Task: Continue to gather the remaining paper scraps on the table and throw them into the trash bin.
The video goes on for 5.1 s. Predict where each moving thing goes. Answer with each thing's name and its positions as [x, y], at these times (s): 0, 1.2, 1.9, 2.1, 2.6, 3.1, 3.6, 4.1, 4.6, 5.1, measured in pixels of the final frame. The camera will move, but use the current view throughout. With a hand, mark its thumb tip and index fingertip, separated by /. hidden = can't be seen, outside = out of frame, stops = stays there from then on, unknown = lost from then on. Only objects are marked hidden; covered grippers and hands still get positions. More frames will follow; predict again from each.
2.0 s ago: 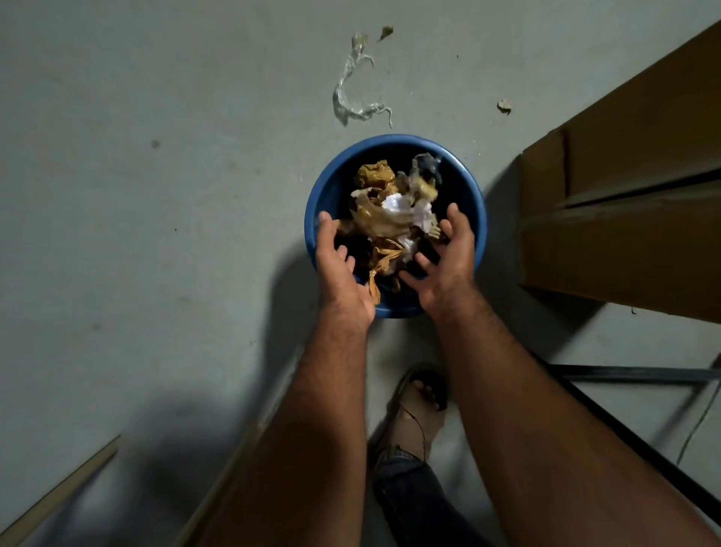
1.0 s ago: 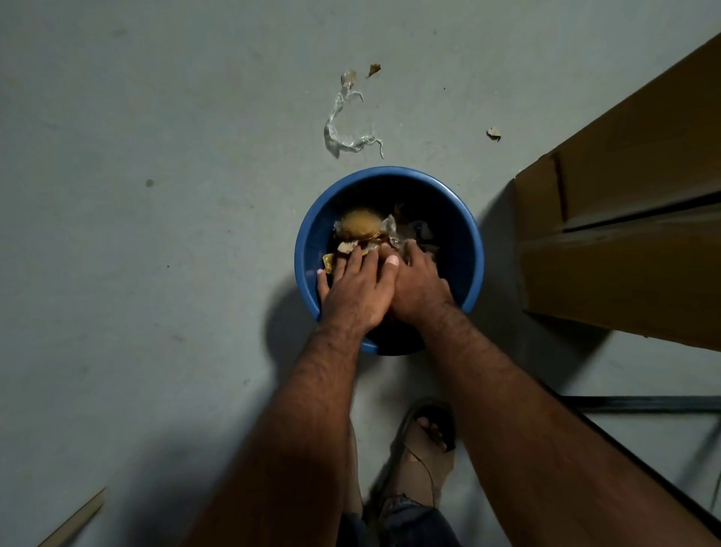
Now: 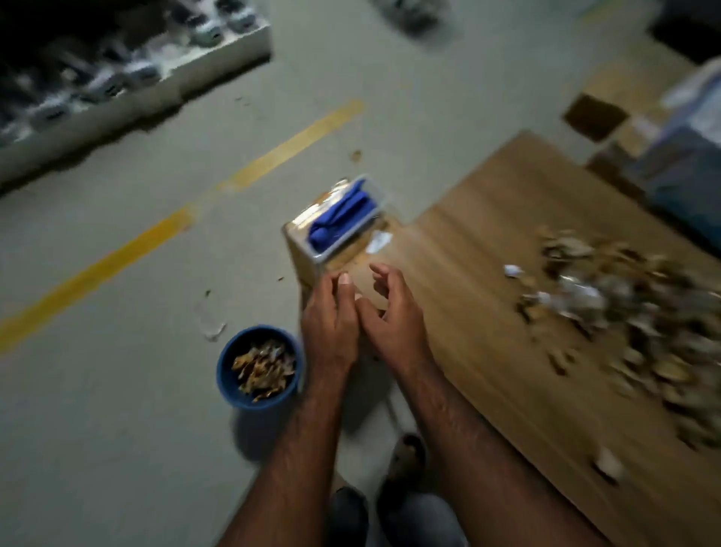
bunch of crumpled brown scraps: [667, 293] [667, 293] [669, 303] [668, 306] [683, 302] outside outside outside outside outside
left hand: [342, 280]/[351, 282] outside outside/[711, 269] outside/[704, 282] outside outside outside outside outside outside
right hand: [357, 297]/[369, 268] outside outside outside outside outside outside outside outside outside

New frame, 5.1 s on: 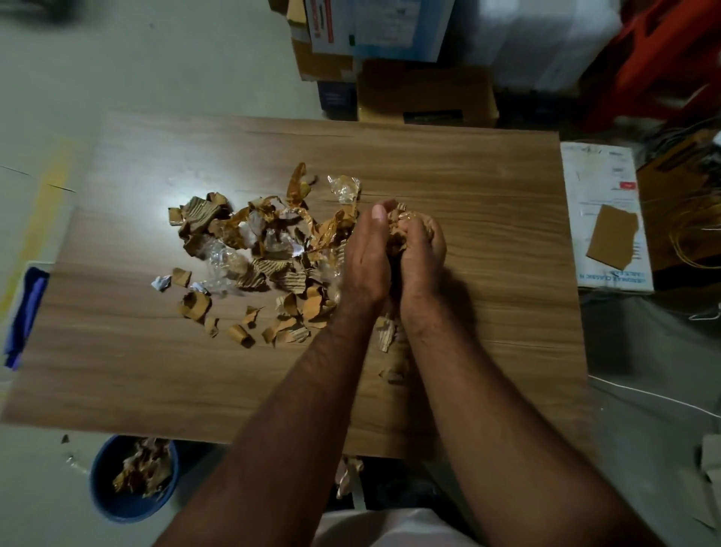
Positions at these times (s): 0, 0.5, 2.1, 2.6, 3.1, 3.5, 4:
bunch of crumpled brown scraps: [398, 237] [379, 232] hidden [74, 517] [109, 493] [110, 492] [122, 491]
left hand: [376, 206]/[398, 204] [338, 194]/[376, 188] unknown
right hand: [404, 223]/[400, 219] [391, 207]/[395, 189] unknown

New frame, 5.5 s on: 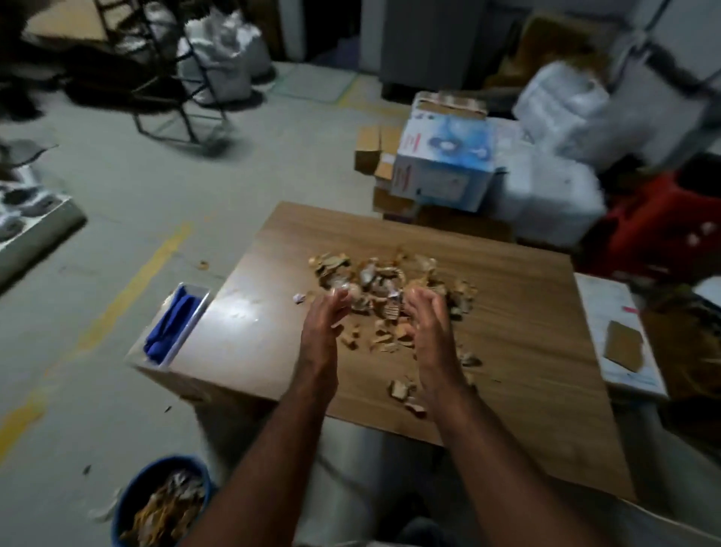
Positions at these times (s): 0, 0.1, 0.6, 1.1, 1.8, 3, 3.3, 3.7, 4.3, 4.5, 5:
bunch of cardboard and clear plastic scraps: [363, 284] [363, 284] [363, 284] [363, 284] [367, 295] [361, 304] [364, 300] [366, 291] [375, 272] [377, 255] [320, 228]
left hand: [340, 290]/[356, 292] [381, 301]/[389, 301] [397, 363]/[379, 359] [349, 322]/[328, 305] [355, 274]/[341, 260] [346, 274]/[342, 264] [358, 273]/[354, 261] [356, 262]/[370, 274] [365, 239]/[365, 240] [367, 219]/[374, 224] [306, 197]/[313, 201]
right hand: [410, 287]/[407, 286] [454, 299]/[451, 300] [405, 416]/[415, 379] [377, 320]/[396, 296] [374, 280]/[399, 270] [371, 260]/[381, 264] [368, 273]/[384, 269] [364, 264]/[371, 261] [377, 245]/[379, 244] [380, 223]/[382, 224] [325, 200]/[322, 198]

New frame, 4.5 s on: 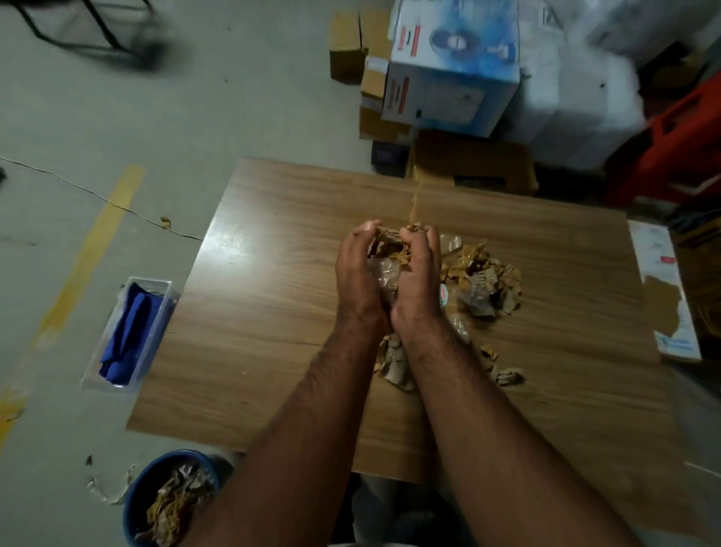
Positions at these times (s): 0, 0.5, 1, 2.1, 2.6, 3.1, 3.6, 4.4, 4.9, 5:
bunch of cardboard and clear plastic scraps: [389, 262] [303, 273] outside [165, 511] [163, 509] [171, 501] [181, 503] stops
left hand: [374, 225]/[385, 227] [268, 250]/[284, 260] outside [141, 520]/[145, 516] [176, 511]/[148, 515] [185, 501]/[153, 505] outside [442, 395]/[421, 346] [411, 395]/[367, 348] [386, 385]/[341, 348]
right hand: [397, 230]/[399, 230] [305, 243]/[300, 240] outside [149, 510]/[146, 504] [164, 513]/[150, 494] [183, 502]/[157, 486] [122, 542]/[115, 512] [461, 394]/[487, 346] [490, 413]/[521, 361] [489, 411]/[531, 372]

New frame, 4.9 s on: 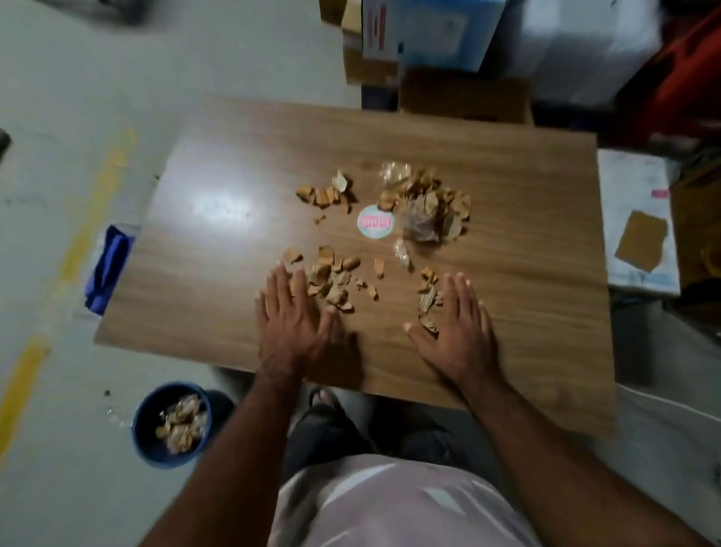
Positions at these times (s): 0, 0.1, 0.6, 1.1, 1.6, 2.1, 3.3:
bunch of torn cardboard scraps: [428, 208] [428, 208] [416, 207] [406, 209] [411, 215] [394, 225] [380, 214]
left hand: [330, 304]/[296, 265] [315, 299]/[276, 268] [374, 253]/[367, 226] [329, 215]/[322, 199] [349, 186]/[339, 164] [365, 217]/[359, 199] [370, 193]/[370, 196]
right hand: [410, 323]/[451, 278] [416, 325]/[463, 290] [367, 271]/[402, 238] [353, 254]/[357, 221] [453, 167]/[486, 158] [404, 207]/[428, 182] [376, 196]/[377, 202]

